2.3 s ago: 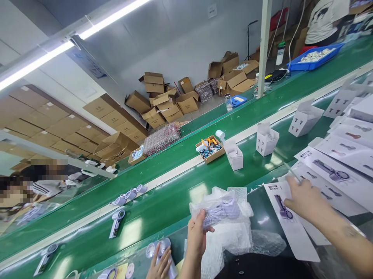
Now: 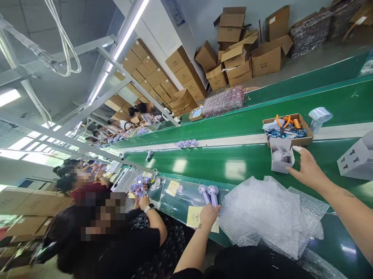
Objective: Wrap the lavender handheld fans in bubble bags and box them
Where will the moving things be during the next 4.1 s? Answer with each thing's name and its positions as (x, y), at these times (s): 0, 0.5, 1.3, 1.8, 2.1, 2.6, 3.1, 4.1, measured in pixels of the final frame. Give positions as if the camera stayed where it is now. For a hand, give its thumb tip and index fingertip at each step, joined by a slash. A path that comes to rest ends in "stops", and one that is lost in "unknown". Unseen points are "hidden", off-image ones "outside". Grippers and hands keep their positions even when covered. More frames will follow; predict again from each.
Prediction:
lavender handheld fan: hidden (244, 208) (271, 258) (325, 252) (335, 254) (331, 272) (300, 278) outside
clear bubble bag: hidden hidden (268, 214) (269, 225) (272, 223) (276, 225) (272, 242) (298, 265)
white printed fan box: (282, 157) (295, 165) stops
right hand: (287, 167)/(290, 150) (258, 209)/(255, 210) (270, 255)/(256, 234) (321, 240)/(308, 231) (334, 248)/(327, 238) (327, 265)/(325, 257) (301, 274)/(285, 247) (309, 268)/(309, 260)

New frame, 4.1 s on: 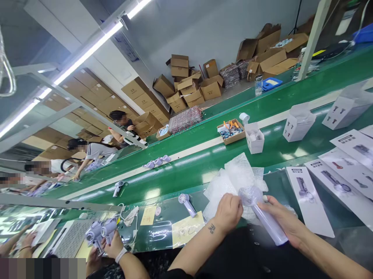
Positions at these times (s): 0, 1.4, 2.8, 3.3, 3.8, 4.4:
lavender handheld fan: (263, 214) (255, 185) (278, 183) hidden hidden hidden
lavender handheld fan: (187, 204) (187, 204) (187, 204) (185, 199) (191, 201) (278, 184)
clear bubble bag: (252, 203) (261, 179) (295, 172) (247, 134) (244, 133) (244, 133)
white printed fan box: (308, 199) (309, 196) hidden (247, 138) stops
left hand: (240, 209)/(243, 206) (243, 178)/(241, 178) (291, 202)/(289, 188) (196, 193)/(192, 196) (200, 195)/(201, 201) (245, 193)/(242, 191)
right hand: (257, 201)/(258, 200) (338, 235)/(311, 209) unknown

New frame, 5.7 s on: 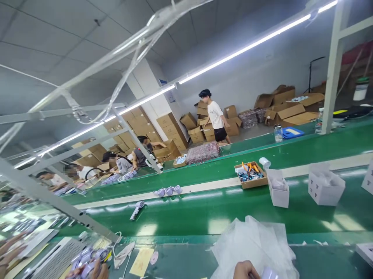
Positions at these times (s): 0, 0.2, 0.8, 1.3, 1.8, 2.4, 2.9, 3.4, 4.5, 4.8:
lavender handheld fan: hidden hidden hidden outside outside outside outside outside (292, 269) (261, 212)
clear bubble bag: hidden hidden hidden outside outside outside outside outside (281, 259) (254, 210)
white printed fan box: hidden hidden hidden outside outside outside outside outside outside (294, 214)

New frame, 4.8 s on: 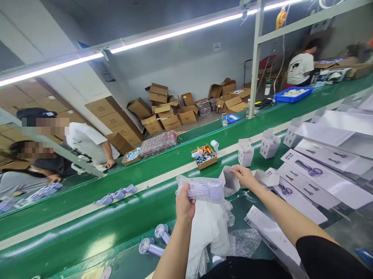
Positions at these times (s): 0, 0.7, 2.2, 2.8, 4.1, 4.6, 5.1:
lavender handheld fan: (204, 190) (216, 168) hidden hidden hidden hidden hidden
lavender handheld fan: (163, 233) (163, 233) (165, 236) (204, 220) (234, 220) (236, 226) (224, 236)
clear bubble bag: (201, 189) (216, 162) (226, 160) (226, 160) hidden hidden hidden
clear bubble bag: hidden hidden hidden hidden (193, 223) (189, 236) (183, 242)
white printed fan box: (230, 181) (220, 178) (253, 153) stops
left hand: (189, 184)/(189, 185) (213, 171)/(211, 169) (179, 240)/(173, 247) (204, 248)/(202, 239) (188, 202)/(188, 204) (183, 249)/(181, 235) (174, 240)/(176, 241)
right hand: (231, 170)/(231, 171) (221, 166)/(218, 166) (217, 195)/(218, 195) (201, 214)/(202, 212) (232, 211)/(229, 211) (232, 221)/(231, 217) (220, 230)/(220, 227)

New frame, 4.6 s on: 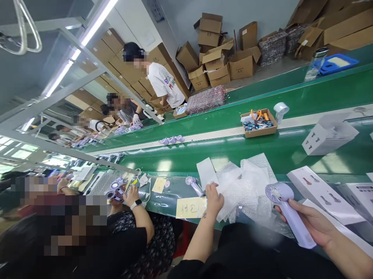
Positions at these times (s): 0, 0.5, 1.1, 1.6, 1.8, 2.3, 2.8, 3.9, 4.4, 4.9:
lavender handheld fan: (290, 214) (268, 213) (272, 221) (293, 218) (311, 248) (335, 233) (291, 201) (364, 220) hidden hidden
clear bubble bag: (224, 190) (218, 191) (251, 205) (275, 206) (294, 229) (315, 227) (281, 198) (337, 209) (359, 179) (319, 138)
white printed fan box: (333, 222) (333, 222) (333, 222) (333, 222) (333, 222) (333, 222) (357, 236) outside outside (324, 129)
left hand: (218, 196)/(218, 186) (211, 186)/(213, 187) (248, 199)/(250, 199) (272, 219)/(277, 212) (281, 218)/(275, 209) (308, 237)/(311, 213) (261, 182)/(258, 181) (334, 226)/(327, 208) (219, 173)/(217, 172) (199, 182)/(199, 185)
right hand: (283, 204)/(282, 200) (264, 205)/(263, 201) (259, 206)/(257, 202) (277, 202)/(282, 202) (298, 222)/(304, 232) (350, 232)/(333, 232) outside/(346, 265) (335, 210)/(332, 212) outside/(364, 157) (324, 123)/(327, 120)

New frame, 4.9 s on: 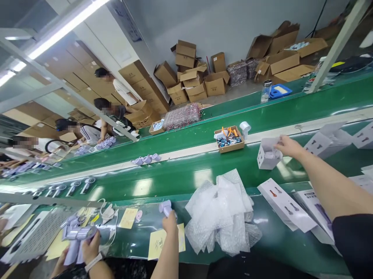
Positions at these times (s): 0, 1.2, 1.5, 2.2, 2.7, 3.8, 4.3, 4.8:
lavender handheld fan: (166, 208) (267, 248) (271, 254) (280, 254) (277, 249) (265, 276) (291, 245) (266, 220)
clear bubble bag: hidden (237, 220) (253, 227) (272, 235) (275, 240) (259, 270) (285, 241) (263, 217)
white printed fan box: (269, 153) (296, 164) stops
white printed fan box: (284, 205) (284, 205) (284, 205) (284, 205) (284, 205) (285, 214) (292, 221) (286, 223)
left hand: (173, 210)/(174, 213) (238, 210)/(238, 211) (246, 230)/(251, 232) (258, 233)/(261, 233) (272, 230)/(270, 234) (243, 215)/(234, 216) (256, 195)/(247, 200) (237, 181)/(234, 185)
right hand: (273, 143)/(275, 140) (257, 234)/(251, 226) (261, 233)/(259, 222) (273, 237)/(278, 238) (283, 242)/(283, 240) (296, 228)/(295, 229) (288, 244)/(287, 219) (283, 245)/(283, 219)

